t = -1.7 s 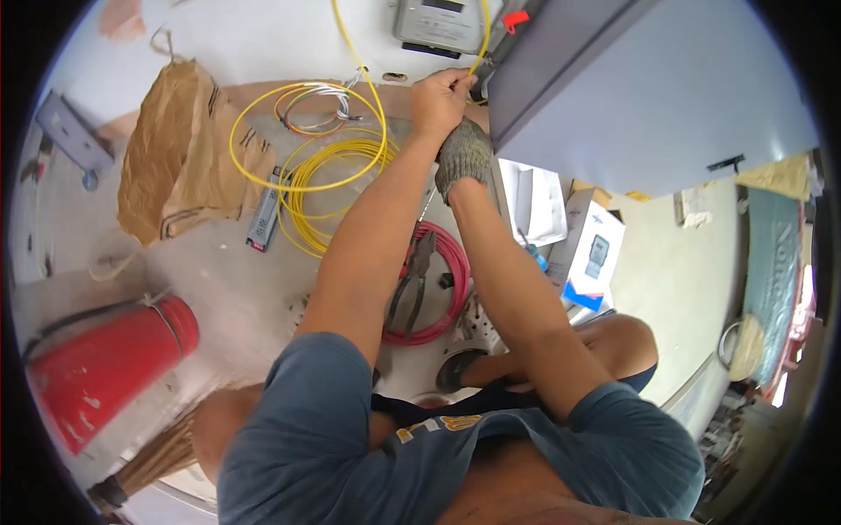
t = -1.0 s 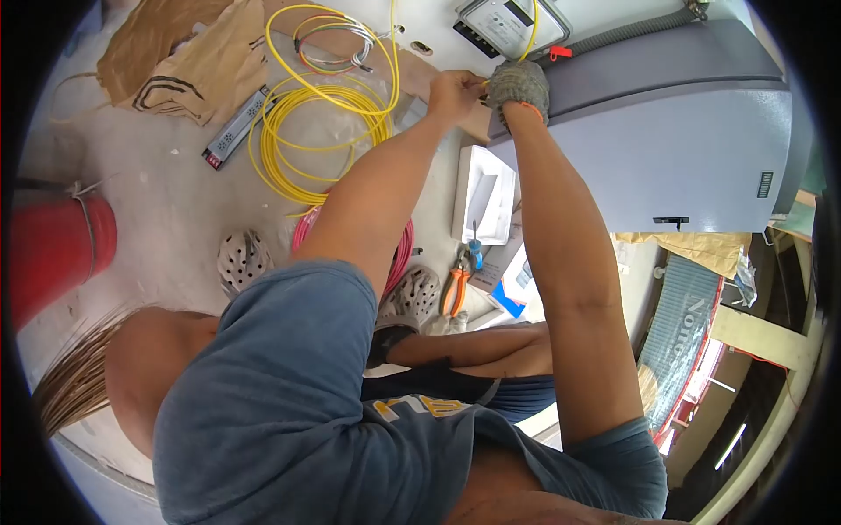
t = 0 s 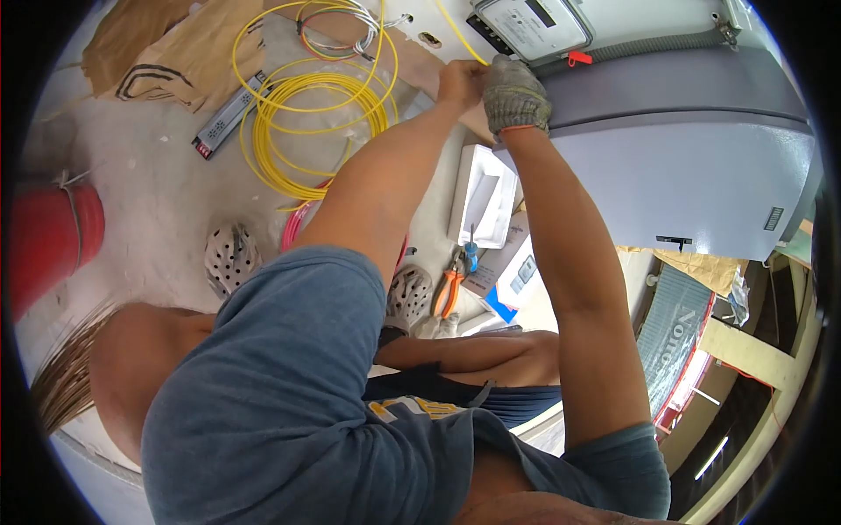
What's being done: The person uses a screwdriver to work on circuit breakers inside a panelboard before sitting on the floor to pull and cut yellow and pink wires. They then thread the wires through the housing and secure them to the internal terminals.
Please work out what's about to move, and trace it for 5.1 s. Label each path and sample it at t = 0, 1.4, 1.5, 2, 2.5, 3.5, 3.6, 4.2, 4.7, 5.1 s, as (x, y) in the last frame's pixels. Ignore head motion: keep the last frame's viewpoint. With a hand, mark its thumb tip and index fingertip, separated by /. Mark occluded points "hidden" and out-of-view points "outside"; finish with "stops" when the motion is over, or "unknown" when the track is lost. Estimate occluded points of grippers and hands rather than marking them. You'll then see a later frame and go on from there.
yellow wire coil: (319, 105) (344, 71) (345, 72) (345, 67) (350, 64) (372, 77) (378, 72) (376, 77) (366, 78) (363, 73)
left hand: (492, 78)/(486, 73) (483, 65)/(482, 67) (483, 68)/(482, 69) (468, 74)/(473, 74) (467, 74)/(471, 72) (478, 70)/(477, 62) (488, 66)/(485, 62) (494, 66)/(497, 65) (487, 58)/(486, 61) (499, 62)/(499, 63)
right hand: (497, 77)/(499, 73) (500, 74)/(490, 72) (495, 75)/(488, 71) (490, 65)/(492, 68) (494, 74)/(494, 73) (494, 68)/(490, 69) (498, 75)/(492, 72) (491, 69)/(489, 63) (484, 65)/(483, 63) (493, 68)/(489, 64)

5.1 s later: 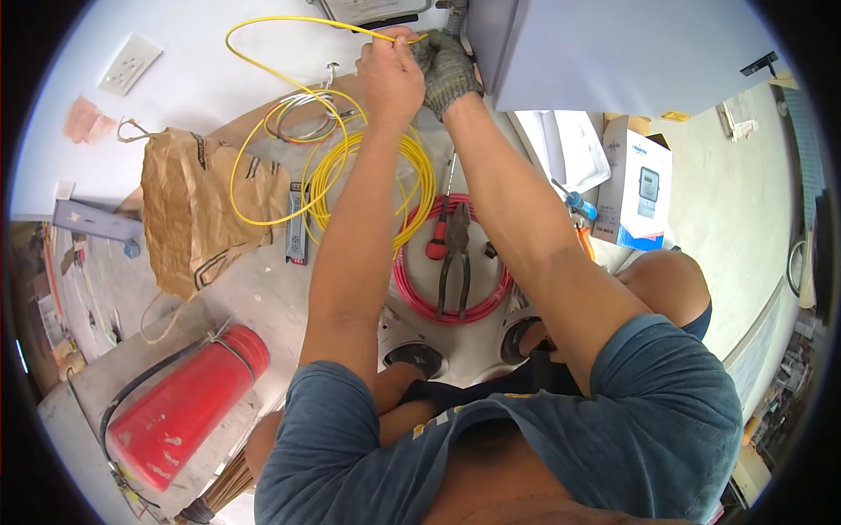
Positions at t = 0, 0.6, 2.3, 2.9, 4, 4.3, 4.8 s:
yellow wire coil: (328, 151) (336, 183) (324, 169) (326, 189) (329, 199) (330, 203) (348, 212)
orange-handled cutting pliers: (583, 236) hidden (522, 201) (511, 108) (545, 117) (555, 125) (545, 129)
left hand: (404, 37)/(409, 36) (404, 61)/(417, 59) (440, 80)/(435, 66) (437, 85)/(443, 81) (489, 108)/(487, 102) (498, 116)/(494, 112) (477, 96)/(475, 88)
right hand: (428, 33)/(420, 34) (442, 158)/(446, 172) (542, 245)/(541, 212) (547, 189)/(542, 136) (566, 179)/(574, 129) (570, 184)/(577, 150) (566, 192)/(571, 154)

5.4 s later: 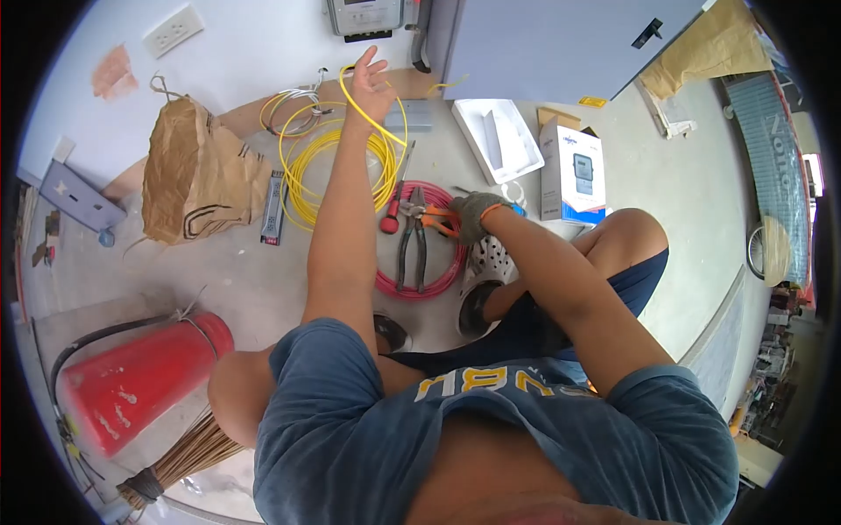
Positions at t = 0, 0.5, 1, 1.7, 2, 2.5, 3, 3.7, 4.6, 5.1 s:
yellow wire coil: (328, 155) (337, 173) (331, 158) (321, 156) (321, 156) (321, 156) (321, 156) (321, 156) hidden hidden
left hand: (392, 85)/(373, 52) (280, 112)/(267, 115) (287, 112)/(281, 112) outside/(364, 521) outside unknown
right hand: (456, 231)/(462, 213) (463, 174)/(467, 176) (414, 193)/(426, 197) (594, 117)/(588, 133) unknown

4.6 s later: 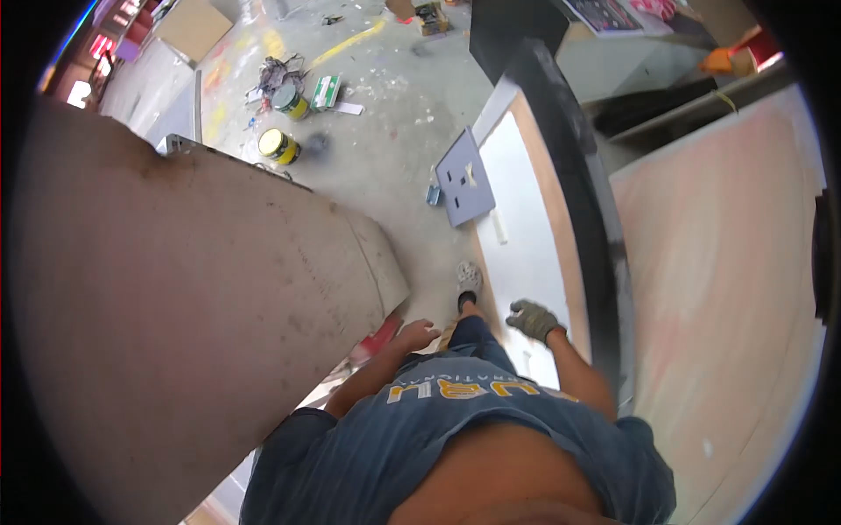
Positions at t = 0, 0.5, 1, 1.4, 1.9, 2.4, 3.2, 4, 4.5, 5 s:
left hand: (437, 335)/(428, 329) (414, 234)/(409, 254) (340, 121)/(341, 120) (310, 38)/(307, 47) (303, 51)/(301, 56) outside/(284, 1) outside outside outside outside
right hand: (508, 321)/(514, 308) (501, 251)/(507, 240) (427, 72)/(438, 78) (443, 35)/(456, 38) outside outside outside outside outside outside

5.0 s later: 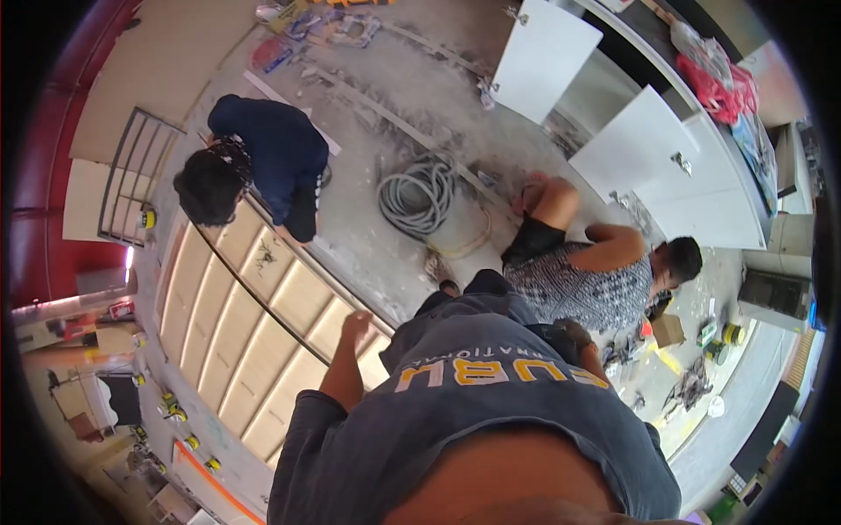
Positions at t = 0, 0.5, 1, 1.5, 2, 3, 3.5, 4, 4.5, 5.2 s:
short gray flexible conduit: hidden hidden hidden (473, 159) (473, 159) (451, 117) (463, 251) (425, 383) (464, 462) (568, 502)
left hand: (371, 313)/(370, 314) (366, 265)/(365, 264) (378, 266)/(381, 269) (388, 201)/(384, 205) (389, 195)/(384, 181) (343, 198)/(342, 201) (320, 196)/(320, 197) (393, 183)/(393, 182) (524, 322)/(520, 315) (588, 496)/(584, 492)
right hand: (555, 330)/(555, 326) (564, 257)/(564, 256) (578, 236)/(577, 239) (552, 247)/(550, 249) (464, 193)/(468, 199) (447, 134)/(455, 141) (461, 264)/(467, 273) (417, 384)/(415, 390) (447, 457)/(441, 459) (547, 497)/(551, 503)

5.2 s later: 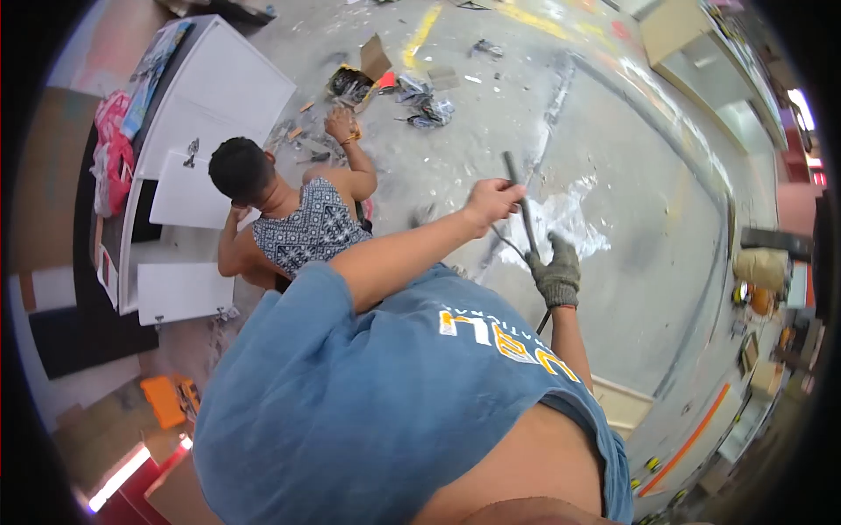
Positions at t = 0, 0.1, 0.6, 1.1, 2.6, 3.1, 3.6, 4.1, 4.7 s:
short gray flexible conduit: (530, 234) (546, 168) outside outside outside outside outside outside outside
left hand: (525, 189)/(523, 193) (548, 146)/(547, 150) outside outside unknown
right hand: (539, 250)/(553, 238) (544, 177)/(558, 160) outside outside outside outside outside outside outside

